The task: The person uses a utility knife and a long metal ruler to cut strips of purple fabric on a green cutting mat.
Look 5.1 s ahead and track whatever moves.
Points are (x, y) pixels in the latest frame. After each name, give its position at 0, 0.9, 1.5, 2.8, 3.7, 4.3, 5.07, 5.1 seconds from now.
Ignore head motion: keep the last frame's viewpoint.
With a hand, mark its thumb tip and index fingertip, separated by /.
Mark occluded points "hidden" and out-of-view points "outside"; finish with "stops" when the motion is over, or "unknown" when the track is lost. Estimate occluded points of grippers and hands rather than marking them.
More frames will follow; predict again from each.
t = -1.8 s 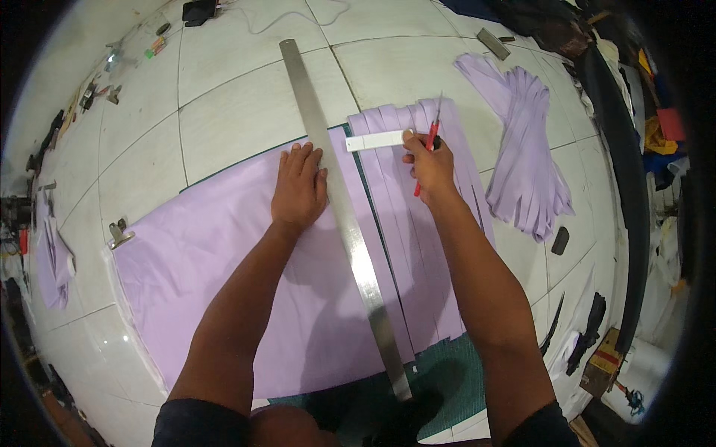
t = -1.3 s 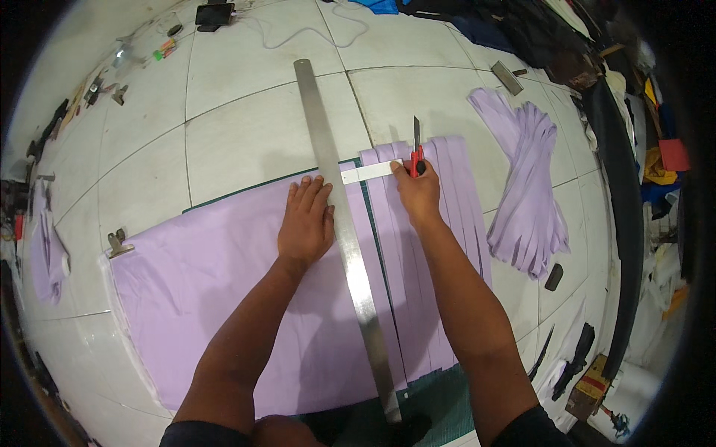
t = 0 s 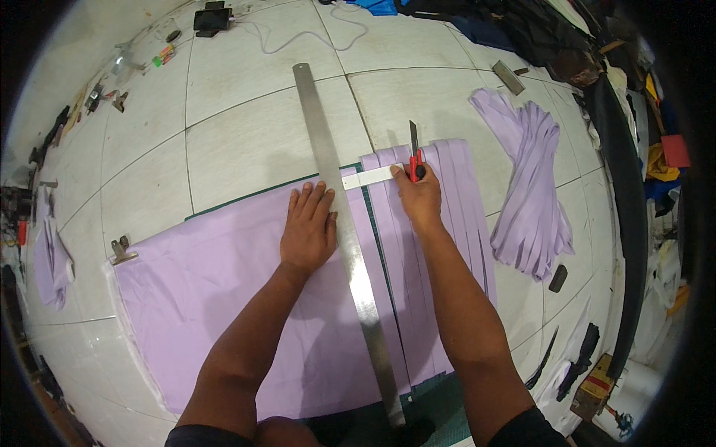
long metal ruler: (350, 244) (349, 272) (353, 292) (354, 292) (353, 293) (360, 313) stops
red utility knife: (415, 163) (494, 338) (449, 373) (454, 380) (454, 380) (414, 402) (387, 410) (387, 409)
white card measuring strip: (370, 177) (447, 361) (415, 388) (421, 388) (420, 387) (439, 385) stops
left hand: (330, 216)/(330, 192) (328, 199)/(320, 175) (329, 248)/(319, 173) (329, 243)/(318, 172) (327, 244)/(317, 174) (324, 244)/(315, 172) stops
right hand: (393, 169)/(403, 175) (471, 343)/(475, 339) (433, 377)/(438, 375) (440, 379)/(446, 379) (439, 378)/(445, 376) (404, 413)/(420, 399) (384, 414)/(397, 404) (384, 414)/(397, 405)

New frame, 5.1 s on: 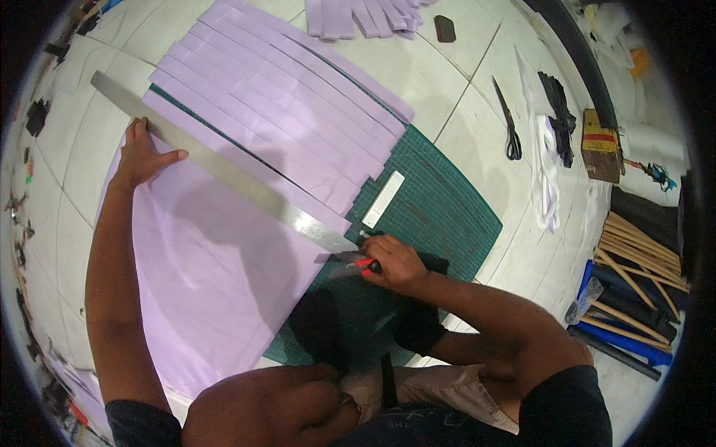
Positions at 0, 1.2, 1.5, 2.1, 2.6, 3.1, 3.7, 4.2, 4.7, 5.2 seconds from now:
long metal ruler: (241, 183) (210, 155) (203, 159) (198, 155) (223, 162) (224, 167) (201, 151) (199, 157) (209, 152) (221, 160)
red utility knife: (362, 266) (171, 111) (158, 110) (173, 120) (321, 215) (393, 262) (183, 117) (157, 111) (244, 164) (399, 264)
left hand: (179, 156)/(141, 118) (160, 132)/(140, 108) (159, 133)/(137, 102) (158, 132)/(157, 98) (157, 129)/(158, 94) (152, 133)/(153, 99) (157, 136)/(142, 91) (157, 139)/(154, 92) (155, 134)/(157, 93) (152, 135)/(149, 95)
right hand: (366, 274)/(368, 253) (186, 127)/(192, 118) (171, 125)/(174, 116) (189, 134)/(195, 125) (331, 233)/(339, 223) (408, 274)/(415, 270) (196, 137)/(203, 125) (171, 126)/(175, 117) (259, 179)/(263, 167) (413, 277)/(418, 271)

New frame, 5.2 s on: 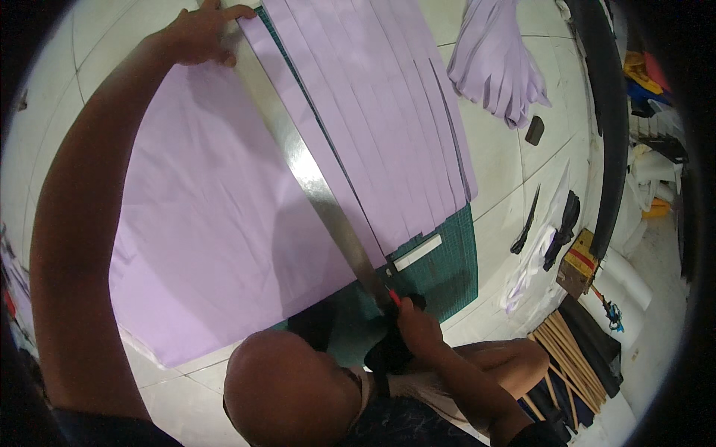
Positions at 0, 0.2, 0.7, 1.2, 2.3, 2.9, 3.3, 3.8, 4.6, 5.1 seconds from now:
long metal ruler: (285, 133) (280, 130) (270, 112) (268, 118) (285, 132) (280, 129) (282, 135) (293, 154) (274, 137) (265, 140)
red utility knife: (395, 298) (402, 303) (274, 56) (251, 43) (397, 304) (391, 277) (393, 278) (403, 274) (368, 277) (366, 276)
purple fabric strip: (314, 143) (314, 143) (314, 143) (314, 143) (314, 143) (313, 137) (314, 139) (306, 130) stops
left hand: (221, 63)/(241, 14) (219, 65)/(247, 15) (228, 70)/(238, 5) (226, 71)/(250, 13) (221, 57)/(248, 11) (244, 33)/(235, 18) (254, 16)/(244, 12) (244, 15)/outside (249, 137)/(221, 107) (218, 89)/(204, 66)
right hand: (403, 315)/(407, 310) (407, 317)/(414, 312) (278, 88)/(292, 81) (260, 73)/(270, 62) (404, 321)/(412, 317) (385, 295)/(395, 286) (385, 296)/(394, 289) (378, 288)/(399, 279) (354, 288)/(370, 275) (350, 290)/(368, 275)

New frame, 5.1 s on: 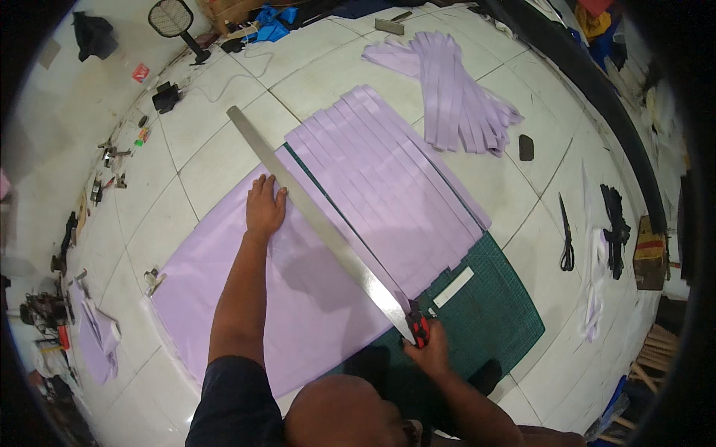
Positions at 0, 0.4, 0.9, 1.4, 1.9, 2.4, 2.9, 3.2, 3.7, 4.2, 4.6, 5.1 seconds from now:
long metal ruler: (317, 220) (317, 223) (339, 253) (338, 254) (341, 252) (335, 249) (340, 260) (340, 259) (341, 261) (339, 260) (338, 261) (333, 256)
red utility knife: (418, 327) (414, 329) (475, 279) (473, 275) (415, 347) (431, 361) (482, 274) (481, 286) (461, 286) (457, 284) stops
white card measuring strip: (453, 287) (453, 287) (453, 287) (453, 287) (453, 287) (453, 287) (450, 291) (449, 297) (426, 301) stops
left hand: (282, 191)/(271, 177) (293, 205)/(275, 170) (299, 212)/(272, 169) (291, 210)/(267, 165) (293, 208)/(273, 166) (295, 211)/(271, 164) (290, 211)/(271, 162) (288, 209)/(271, 160) (290, 209)/(270, 161) stops
right hand: (404, 343)/(420, 327) (402, 344)/(419, 329) (462, 285)/(473, 281) (458, 282)/(471, 279) (413, 359)/(430, 346) (430, 375)/(442, 363) (465, 282)/(484, 271) (459, 293)/(473, 287) (440, 294)/(449, 287) stops

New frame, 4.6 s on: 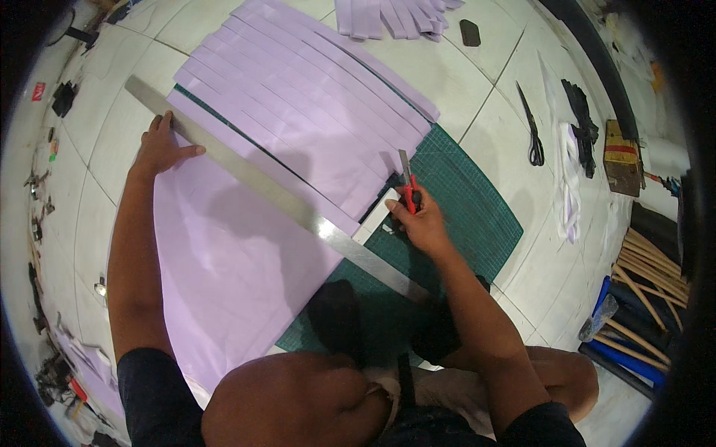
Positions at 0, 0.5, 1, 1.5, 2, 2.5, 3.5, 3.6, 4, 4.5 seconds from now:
long metal ruler: (270, 193) (262, 190) (248, 167) (227, 152) (226, 151) (227, 150) (263, 180) (269, 182) stops
red utility knife: (409, 191) (410, 194) (349, 78) (219, 44) (223, 47) (223, 46) (432, 171) (433, 191) (418, 190) (415, 191)
white card measuring strip: (376, 217) (372, 218) (271, 102) (183, 83) (185, 82) (185, 81) (371, 196) (382, 216) (372, 218) (373, 216)
left hand: (197, 154)/(166, 112) (197, 157)/(167, 117) (182, 129)/(174, 117) (182, 134)/(173, 121) (186, 133)/(177, 118) (188, 132)/(179, 117) (188, 125)/(168, 118) (198, 129)/(170, 116) (203, 155)/(168, 115) (202, 154)/(169, 115)
right hand: (389, 205)/(399, 192) (390, 206)/(399, 195) (318, 87)/(330, 88) (207, 62)/(218, 61) (211, 65)/(222, 60) (211, 64)/(221, 60) (407, 176)/(412, 172) (411, 198)/(417, 195) (396, 202)/(404, 195) (395, 203)/(404, 191)

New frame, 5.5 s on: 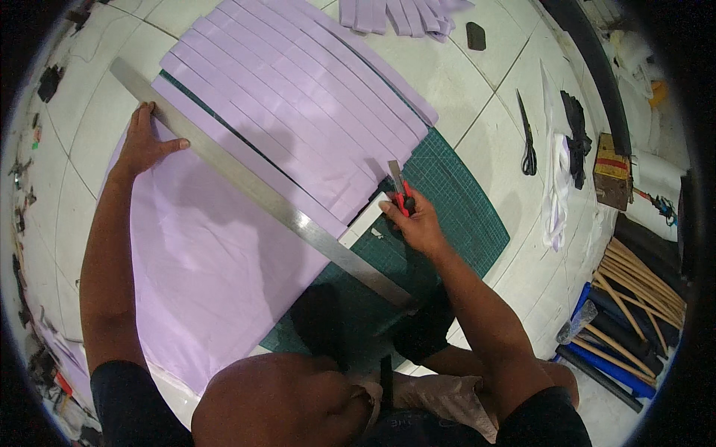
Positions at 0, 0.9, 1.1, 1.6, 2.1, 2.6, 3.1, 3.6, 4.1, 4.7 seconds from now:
long metal ruler: (254, 188) (240, 163) (233, 161) (223, 163) (221, 163) (221, 165) (221, 165) (226, 167) (238, 168) (248, 170)
red utility knife: (403, 196) (289, 111) (194, 101) (167, 97) (163, 94) (160, 95) (161, 96) (180, 111) (334, 234) (392, 269)
white card measuring strip: (364, 221) (385, 213) stops
left hand: (181, 145)/(148, 103) (176, 130)/(158, 106) (177, 131)/(151, 101) (173, 130)/(147, 86) (169, 125)/(146, 77) (164, 119)/(150, 78) (167, 120)/(150, 77) (173, 133)/(163, 84) stops
right hand: (381, 207)/(388, 195) (285, 136)/(297, 123) (205, 121)/(214, 111) (176, 117)/(184, 103) (171, 113)/(179, 99) (165, 114)/(175, 104) (165, 113)/(175, 102) (196, 129)/(199, 119) (344, 256)/(353, 245) (405, 287)/(411, 276)

